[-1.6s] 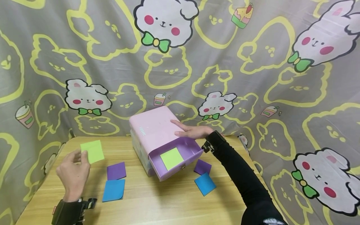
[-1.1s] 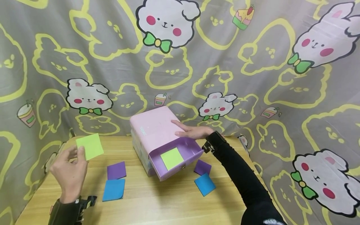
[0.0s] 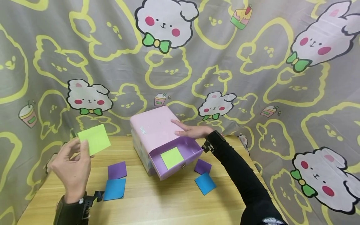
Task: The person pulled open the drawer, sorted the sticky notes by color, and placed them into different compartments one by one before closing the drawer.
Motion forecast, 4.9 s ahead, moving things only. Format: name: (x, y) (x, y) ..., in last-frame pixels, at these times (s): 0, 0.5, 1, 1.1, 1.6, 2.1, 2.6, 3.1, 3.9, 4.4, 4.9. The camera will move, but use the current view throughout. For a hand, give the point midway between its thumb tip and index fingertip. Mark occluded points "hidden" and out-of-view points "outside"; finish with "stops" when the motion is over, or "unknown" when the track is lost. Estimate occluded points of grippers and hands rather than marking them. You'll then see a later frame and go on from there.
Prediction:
lime green sticky note pad: (95, 140) (106, 138) (116, 138) (117, 138) (126, 139) (136, 141) (146, 144) (156, 147) (164, 152) (168, 154) (172, 155)
left hand: (80, 140) (93, 139) (105, 138) (106, 138) (114, 139) (125, 141) (138, 144) (148, 147) (159, 151) (165, 152) (171, 155)

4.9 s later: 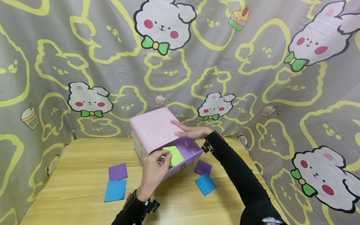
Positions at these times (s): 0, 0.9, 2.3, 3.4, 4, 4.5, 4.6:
lime green sticky note pad: (172, 155) (176, 154) (181, 154) (178, 149) hidden hidden hidden
purple plastic drawer: (177, 159) (177, 159) (177, 158) (175, 154) (172, 150) (169, 148) (169, 147)
left hand: (170, 155) (173, 155) (182, 158) (172, 157) (166, 149) (163, 147) (163, 147)

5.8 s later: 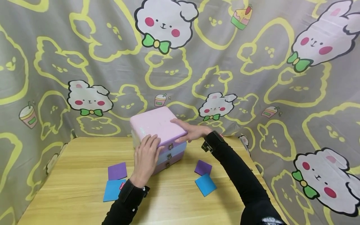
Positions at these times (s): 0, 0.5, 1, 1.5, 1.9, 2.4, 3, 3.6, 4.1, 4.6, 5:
light blue plastic drawer: (169, 154) (169, 154) (169, 154) (169, 154) (168, 154) (168, 155) (168, 157) (169, 160) (170, 162) stops
left hand: (162, 144) (161, 144) (161, 143) (172, 156) (172, 165) (167, 165) (170, 169) (174, 175) (178, 178) stops

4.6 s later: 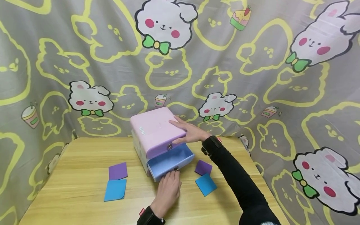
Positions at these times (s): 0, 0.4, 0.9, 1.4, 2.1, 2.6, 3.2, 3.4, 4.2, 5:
left hand: (180, 179) (179, 179) (180, 181) (180, 181) (181, 184) (182, 183) (182, 185) (182, 185) (183, 181) (148, 174)

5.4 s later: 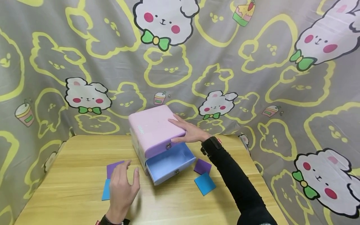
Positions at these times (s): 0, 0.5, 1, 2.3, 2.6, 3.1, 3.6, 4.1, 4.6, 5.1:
blue sticky note pad: (107, 191) (107, 191) (119, 188) (117, 192) (116, 193) (118, 193) (118, 193) (121, 193) stops
left hand: (133, 166) (120, 169) (116, 177) (115, 183) (111, 181) (113, 180) (113, 180) (113, 182) (114, 184) (115, 185)

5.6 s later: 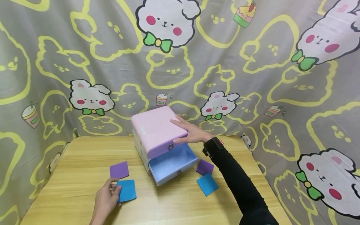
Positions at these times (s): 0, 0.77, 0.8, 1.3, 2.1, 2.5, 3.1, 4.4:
blue sticky note pad: (127, 191) (124, 186) (124, 186) (124, 180) (135, 173) (142, 171) (153, 168) (164, 161)
left hand: (118, 185) (115, 182) (115, 181) (113, 177) (123, 171) (131, 169) (143, 167) (157, 162)

